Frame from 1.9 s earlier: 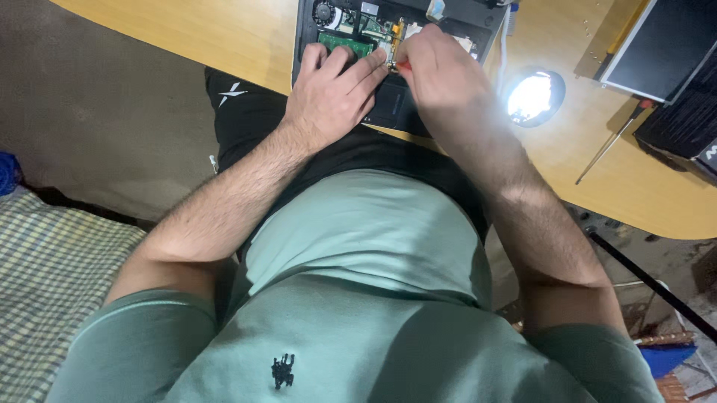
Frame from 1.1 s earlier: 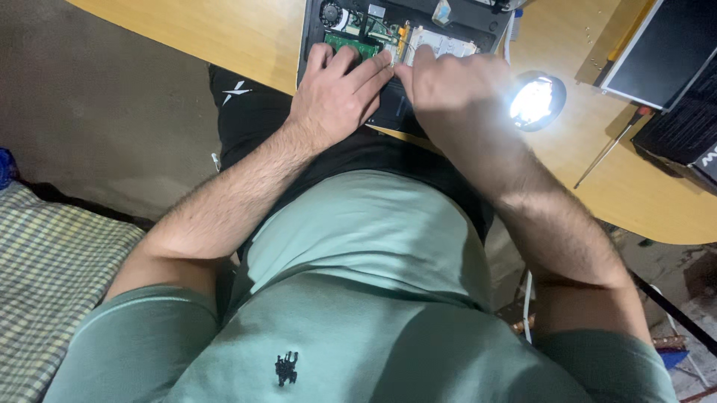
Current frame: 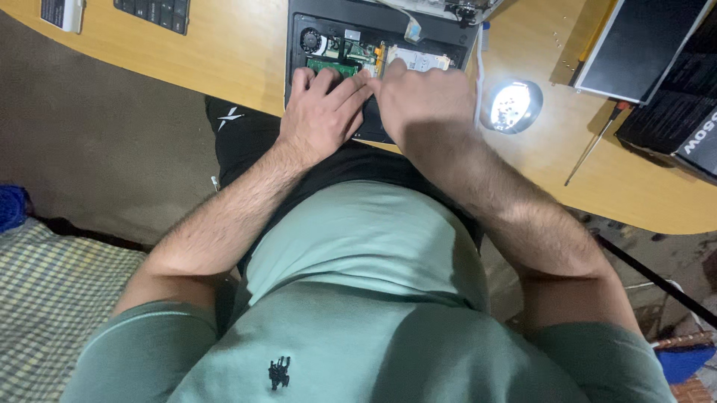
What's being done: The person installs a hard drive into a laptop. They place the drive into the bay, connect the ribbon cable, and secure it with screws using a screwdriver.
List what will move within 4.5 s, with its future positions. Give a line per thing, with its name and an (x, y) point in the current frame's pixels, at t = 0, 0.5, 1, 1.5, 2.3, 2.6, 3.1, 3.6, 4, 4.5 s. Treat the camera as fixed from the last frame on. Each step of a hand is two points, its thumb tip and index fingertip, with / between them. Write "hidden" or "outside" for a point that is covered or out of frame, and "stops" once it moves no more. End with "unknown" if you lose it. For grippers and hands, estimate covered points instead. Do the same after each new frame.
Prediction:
orange-handled screwdriver: hidden hidden hidden (380, 85) (424, 119) (401, 105) (397, 95) (395, 89) (395, 96) (394, 101)
left hand: (362, 103)/(370, 82) (360, 104)/(368, 83) (361, 100)/(366, 85) (360, 102)/(366, 86) (378, 88)/(379, 84) (380, 84)/(379, 80) (369, 75)/(366, 66) (366, 90)/(375, 70) (368, 90)/(378, 73) (369, 90)/(375, 76)
right hand: (368, 80)/(403, 88) (370, 81)/(404, 86) (378, 81)/(396, 87) (382, 83)/(396, 79) (411, 106)/(399, 94) (391, 92)/(387, 87) (389, 91)/(387, 82) (387, 86)/(386, 78) (382, 87)/(388, 82) (383, 86)/(384, 86)

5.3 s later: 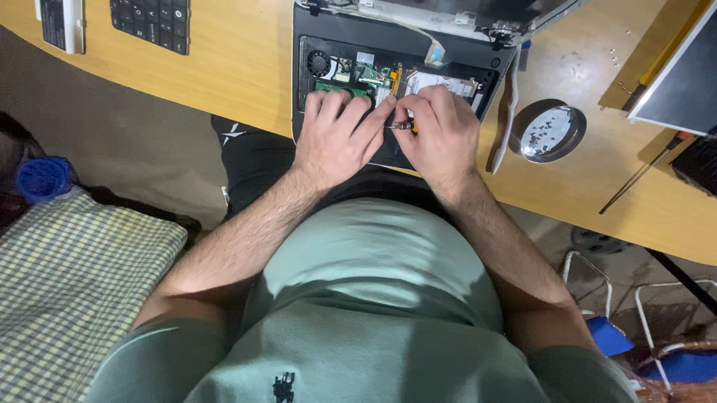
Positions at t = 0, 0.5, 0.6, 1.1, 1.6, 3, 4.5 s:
orange-handled screwdriver: (413, 127) (420, 128) (422, 130) (433, 134) (522, 169) (605, 158) (601, 155)
left hand: (383, 121)/(395, 101) (383, 122)/(397, 98) (382, 122)/(397, 97) (382, 125)/(395, 101) (381, 126)/(396, 107) (450, 167)/(452, 132) (544, 158)/(556, 128)
right hand: (402, 104)/(404, 107) (409, 109)/(407, 112) (410, 112)/(408, 114) (417, 114)/(419, 117) (513, 164)/(516, 160) (596, 150)/(629, 159) (605, 148)/(616, 159)

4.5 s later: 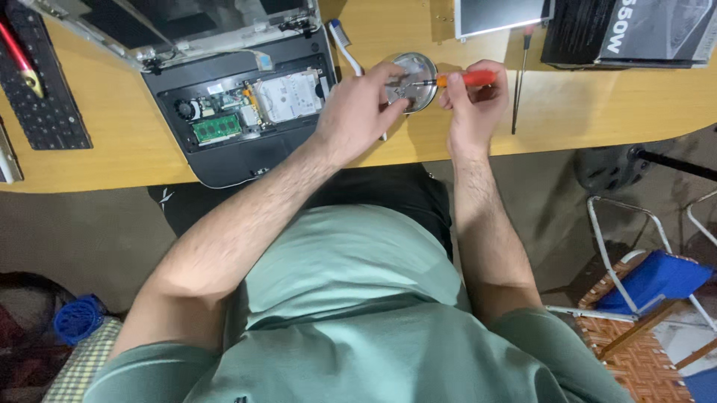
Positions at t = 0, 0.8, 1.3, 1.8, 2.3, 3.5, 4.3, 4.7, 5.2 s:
orange-handled screwdriver: (454, 79) (454, 80) (454, 80) (452, 81) (451, 82) (436, 89) (352, 72) (349, 74) (353, 69)
left hand: (407, 103)/(403, 75) (418, 89)/(420, 82) (414, 91)/(417, 73) (418, 90)/(408, 86) (418, 89)/(407, 86) (335, 120)/(325, 92) (330, 123)/(318, 91) (331, 123)/(316, 85) (331, 122)/(314, 85)
right hand: (451, 71)/(468, 76) (452, 74)/(471, 73) (452, 73)/(472, 71) (450, 75)/(469, 72) (448, 76)/(468, 73) (432, 81)/(450, 77) (335, 70)/(354, 63) (332, 74)/(351, 65) (338, 68)/(355, 60)

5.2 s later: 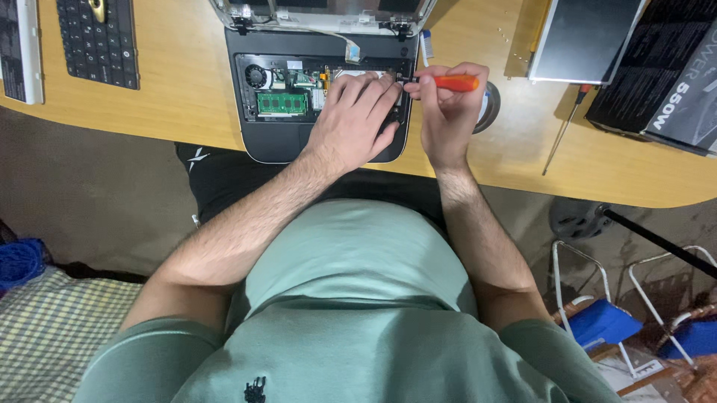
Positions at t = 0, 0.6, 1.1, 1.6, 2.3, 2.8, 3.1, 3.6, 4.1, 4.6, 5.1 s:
orange-handled screwdriver: (441, 82) (442, 75) (443, 72) (444, 70) (445, 69) (444, 75) (442, 77) (434, 83) (416, 83) (405, 76) (408, 79)
right hand: (426, 77)/(447, 74) (428, 68)/(450, 69) (429, 63)/(450, 67) (430, 59)/(451, 65) (432, 56)/(452, 65) (431, 64)/(452, 71) (431, 67)/(452, 71) (406, 80)/(446, 60) (416, 79)/(420, 85) (398, 67)/(434, 53) (403, 61)/(442, 73)

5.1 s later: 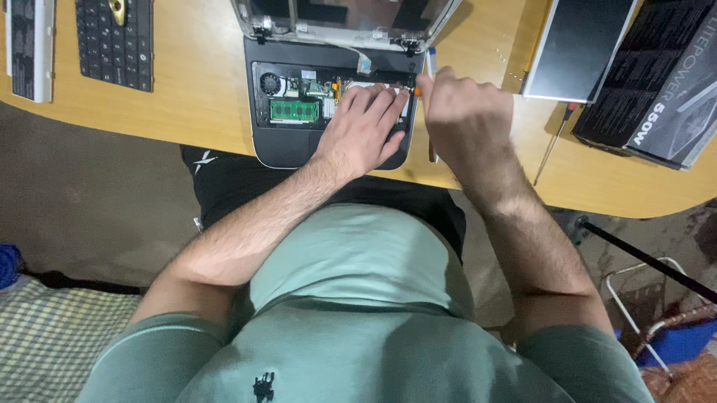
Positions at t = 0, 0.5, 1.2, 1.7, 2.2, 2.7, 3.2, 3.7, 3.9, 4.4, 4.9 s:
right hand: (416, 75)/(452, 88) (452, 85)/(450, 128) (445, 85)/(446, 92) (427, 80)/(440, 83) (414, 72)/(441, 64) (419, 72)/(450, 85) (433, 90)/(441, 84) (440, 82)/(437, 90) (423, 73)/(441, 91) (424, 83)/(439, 90) (431, 84)/(439, 92)

